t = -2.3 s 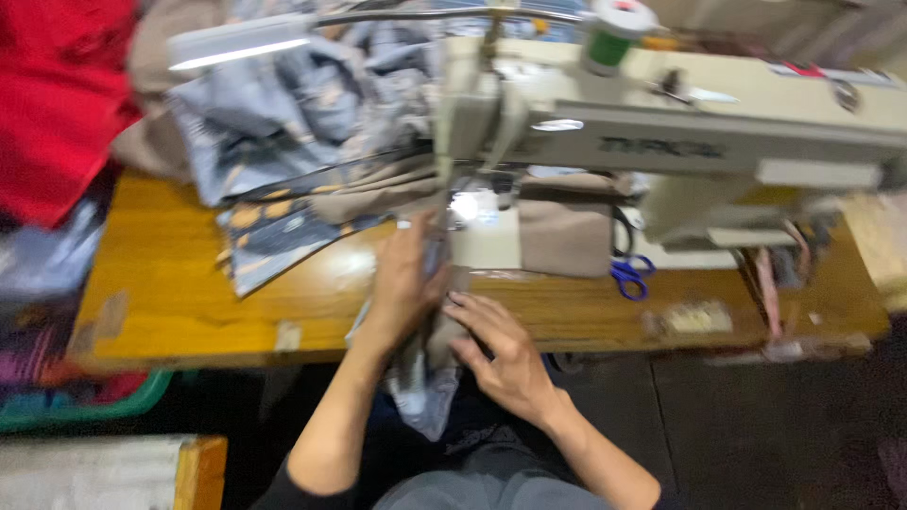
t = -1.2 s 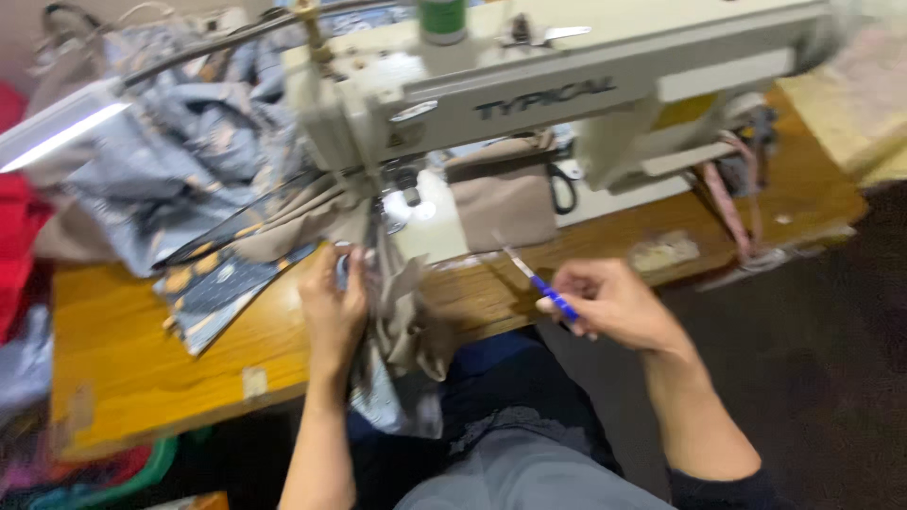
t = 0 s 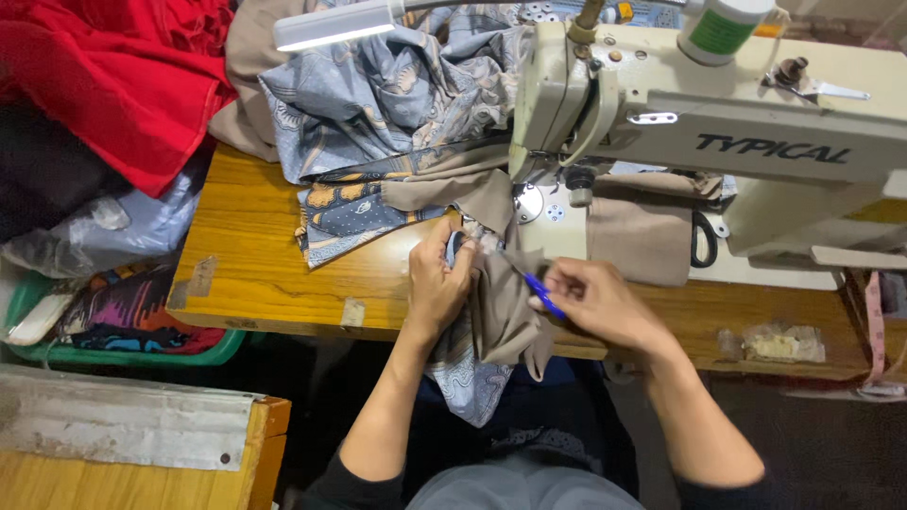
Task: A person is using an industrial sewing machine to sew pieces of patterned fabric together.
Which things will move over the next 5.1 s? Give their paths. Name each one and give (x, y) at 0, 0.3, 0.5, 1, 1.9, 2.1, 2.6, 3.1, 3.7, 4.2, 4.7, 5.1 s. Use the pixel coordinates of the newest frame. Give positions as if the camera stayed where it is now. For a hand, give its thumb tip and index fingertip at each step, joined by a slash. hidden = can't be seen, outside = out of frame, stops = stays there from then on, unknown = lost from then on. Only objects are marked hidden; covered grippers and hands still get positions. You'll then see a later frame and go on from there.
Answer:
blue-handled scissors: (536, 288) (586, 265) (580, 268) stops
joined blue batik and taupe fabric piece: (475, 297) (491, 302) (485, 303) (474, 295) (468, 295) (469, 296) (466, 289) (423, 272) (465, 326) (477, 321) (479, 321) (491, 323)
left hand: (466, 241)/(466, 245) (491, 276)/(497, 241) (483, 264)/(475, 171) (493, 241)/(495, 217) (484, 228)/(497, 208) (487, 230)/(496, 209) (465, 199)/(457, 168) (492, 340)/(490, 352) (435, 276)/(403, 221) (472, 351)/(455, 320) (469, 357)/(439, 362) (419, 325)/(400, 310)
right hand: (548, 303)/(548, 303) (591, 281)/(609, 278) (597, 277)/(605, 281) (482, 333)/(488, 305) (477, 331)/(478, 300) (479, 331)/(480, 300) (481, 334)/(480, 302) (548, 289)/(522, 289) (557, 349)/(545, 338) (528, 346)/(537, 310) (516, 333)/(514, 341) (562, 306)/(582, 279)

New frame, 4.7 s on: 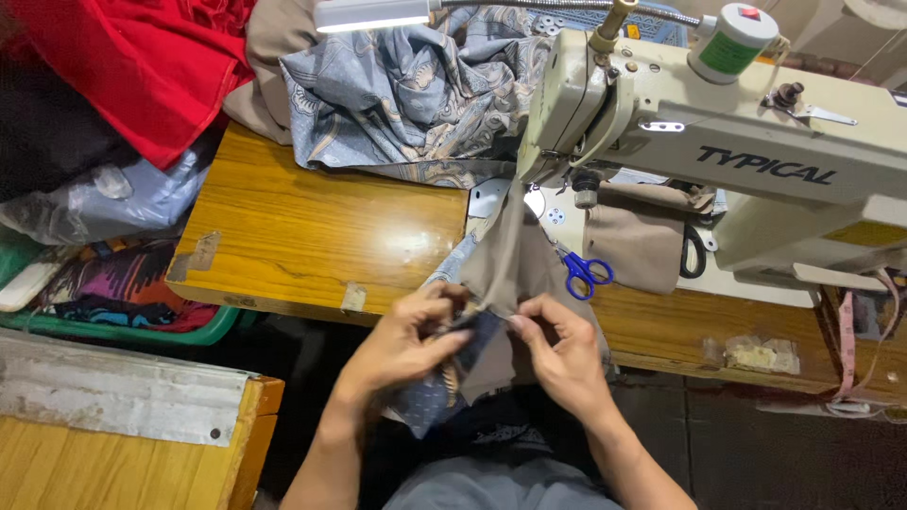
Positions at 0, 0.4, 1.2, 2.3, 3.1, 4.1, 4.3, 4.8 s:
blue-handled scissors: (578, 268) (578, 268) hidden (566, 266) (521, 219) (546, 246) (536, 233) (545, 234)
joined blue batik and taupe fabric piece: (482, 305) (492, 308) (468, 302) (403, 272) (388, 272) stops
left hand: (471, 336)/(441, 340) (423, 304)/(406, 288) (290, 237)/(277, 230) (500, 202)/(493, 198) (482, 183)/(486, 182) (490, 216)/(493, 215) (480, 205)/(483, 204) (478, 209)/(494, 200)
right hand: (515, 320)/(512, 327) (560, 298)/(580, 273) (611, 342)/(624, 309) (578, 291)/(586, 285) (520, 211)/(521, 240) (545, 258)/(565, 263) (535, 246)/(557, 250) (536, 228)/(549, 255)

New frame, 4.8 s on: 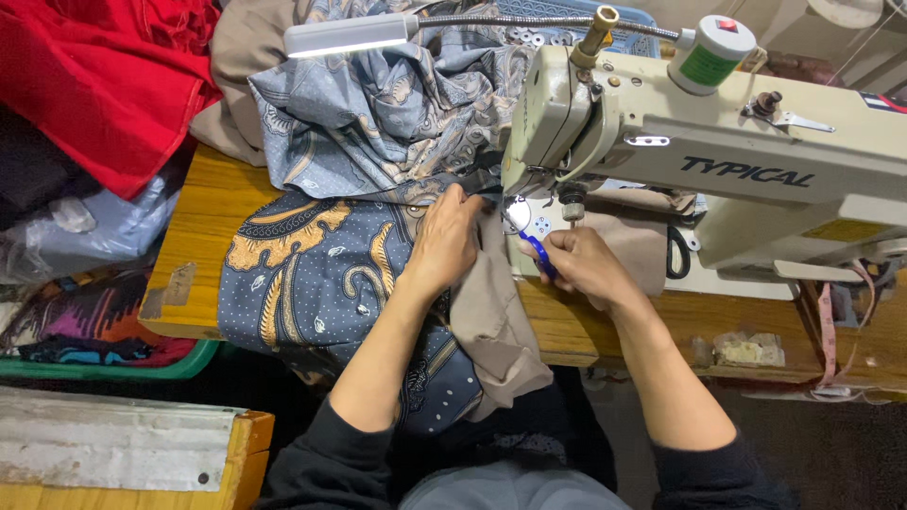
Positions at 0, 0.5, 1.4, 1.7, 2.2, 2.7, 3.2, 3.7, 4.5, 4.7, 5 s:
blue-handled scissors: (534, 248) (522, 243) (532, 282) (569, 283) hidden hidden hidden (581, 317) stops
joined blue batik and taupe fabric piece: (383, 297) (381, 297) (376, 300) (373, 308) (433, 350) (465, 343) (485, 364) (481, 349) (463, 338) (465, 332) (465, 328)
left hand: (465, 225)/(481, 215) (462, 225)/(475, 215) (462, 205)/(470, 185) (442, 211)/(443, 200) (475, 271)/(470, 256) (467, 287)/(479, 229) (502, 349)/(501, 287) (424, 272)/(405, 255) (445, 319)/(399, 240) (398, 353)/(416, 282) (532, 361)/(505, 356)
right hand: (526, 243)/(540, 270) (515, 236)/(522, 260) (537, 291)/(548, 294) (569, 297)/(578, 297) (554, 297)/(558, 304) (676, 312)/(676, 317) (581, 343)/(577, 330) (616, 327)/(597, 324) (562, 365)/(548, 357) (546, 383)/(540, 376) (526, 393)/(529, 396)

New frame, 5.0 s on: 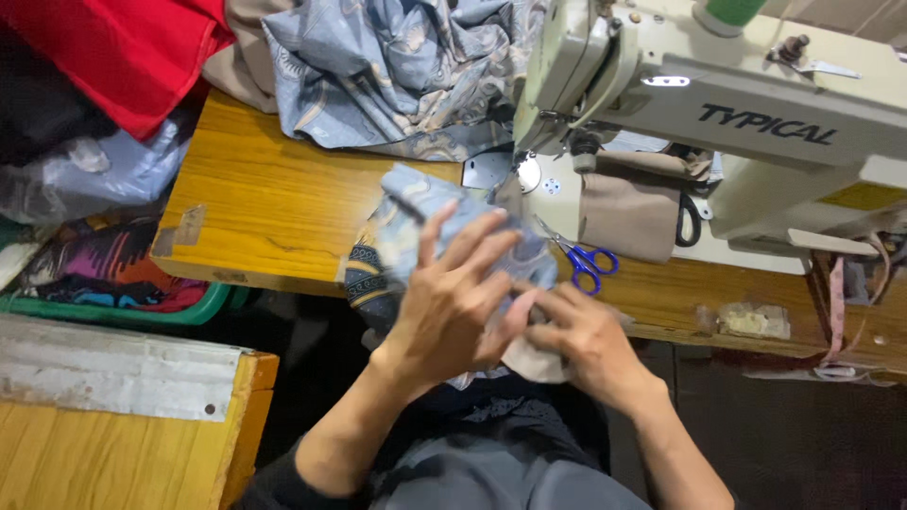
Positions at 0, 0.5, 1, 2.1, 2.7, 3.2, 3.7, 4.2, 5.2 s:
joined blue batik and taupe fabric piece: (468, 269) (473, 290) (471, 294) (468, 306) (494, 337) (468, 294) (454, 298) (458, 304) (456, 281)
left hand: (533, 296)/(506, 294) (465, 236)/(469, 241) (462, 232)/(453, 241) (509, 303)/(475, 268) (477, 262)/(455, 247) (403, 158)/(392, 164) (548, 298)/(533, 273) (546, 303)/(525, 214) (468, 224)/(454, 219)
right hand: (525, 338)/(528, 343) (562, 371)/(581, 349) (554, 311)/(561, 316) (550, 283)/(548, 296) (574, 294)/(564, 312) (570, 309)/(576, 316) (546, 308)/(544, 289) (538, 267)/(537, 262) (555, 282)/(563, 267)

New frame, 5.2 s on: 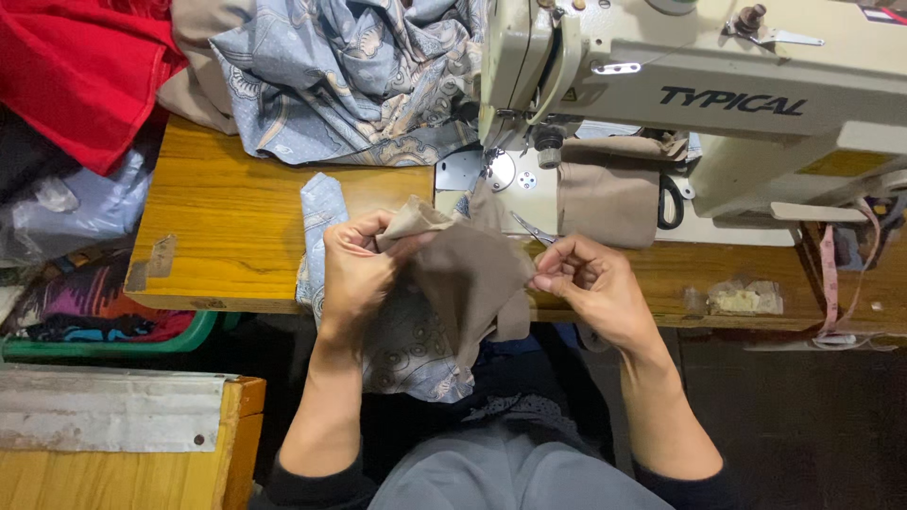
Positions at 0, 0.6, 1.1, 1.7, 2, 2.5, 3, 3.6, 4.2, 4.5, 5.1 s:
joined blue batik and taupe fabric piece: (432, 290) (430, 294) (407, 297) (410, 311) (440, 307) (495, 341) (476, 322) (430, 282) (441, 268) (438, 266) (511, 374)
plain taupe fabric piece: (609, 205) (609, 205) (609, 205) (609, 205) (609, 205) (609, 205) (609, 205) (609, 205) (609, 205) (609, 205) (582, 238)
left hand: (436, 233)/(422, 229) (437, 247)/(428, 239) (519, 295)/(531, 270) (534, 385)/(542, 380) (515, 394)/(565, 389) (487, 251)/(463, 239) (482, 289)/(461, 237) (419, 215)/(442, 194) (436, 165)/(444, 181) (424, 167)/(436, 143) (571, 298)/(576, 283)
right hand: (535, 281)/(542, 265) (542, 314)/(540, 276) (507, 282)/(498, 253) (583, 295)/(542, 291) (526, 312)/(522, 316) (563, 335)/(564, 349) (488, 265)/(483, 280) (564, 274)/(570, 263) (563, 275)/(570, 268) (564, 254)/(574, 249) (561, 303)/(553, 306)

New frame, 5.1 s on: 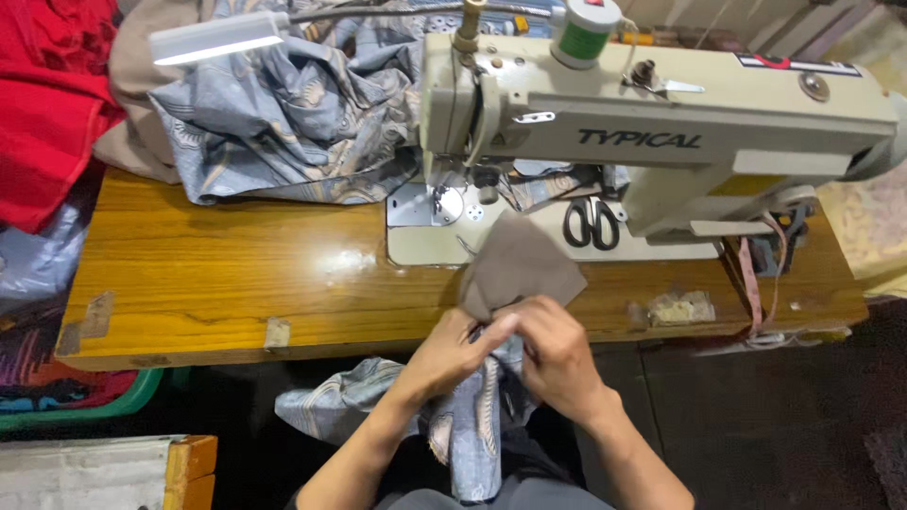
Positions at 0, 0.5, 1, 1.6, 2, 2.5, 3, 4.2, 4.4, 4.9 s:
joined blue batik and taupe fabric piece: (461, 404) (442, 390) (504, 342) (578, 291) (604, 300) stops
plain taupe fabric piece: (519, 266) (446, 259) (430, 286) (397, 308) (371, 312) (352, 296) (352, 296) hidden hidden hidden
rectangular blue batik fabric piece: (553, 184) (553, 184) (553, 184) (564, 170) (550, 178) (547, 234) (484, 277) (429, 303) (434, 301) (437, 303)
left hand: (514, 324)/(520, 309) (399, 305)/(407, 281) (413, 305)/(408, 313) (521, 325)/(525, 277) (531, 325)/(535, 282) (497, 238)/(496, 242) (438, 322)/(439, 315) (302, 275)/(302, 282) (311, 272)/(305, 281) (321, 250)/(319, 277)
right hand: (506, 329)/(499, 333) (477, 414)/(478, 318) (569, 328)/(548, 278) (559, 194)/(566, 198) (543, 197)/(546, 177) (541, 287)/(558, 294) (588, 267)/(576, 253) (566, 281)/(565, 299) (563, 283)/(570, 300) (455, 368)/(461, 334)

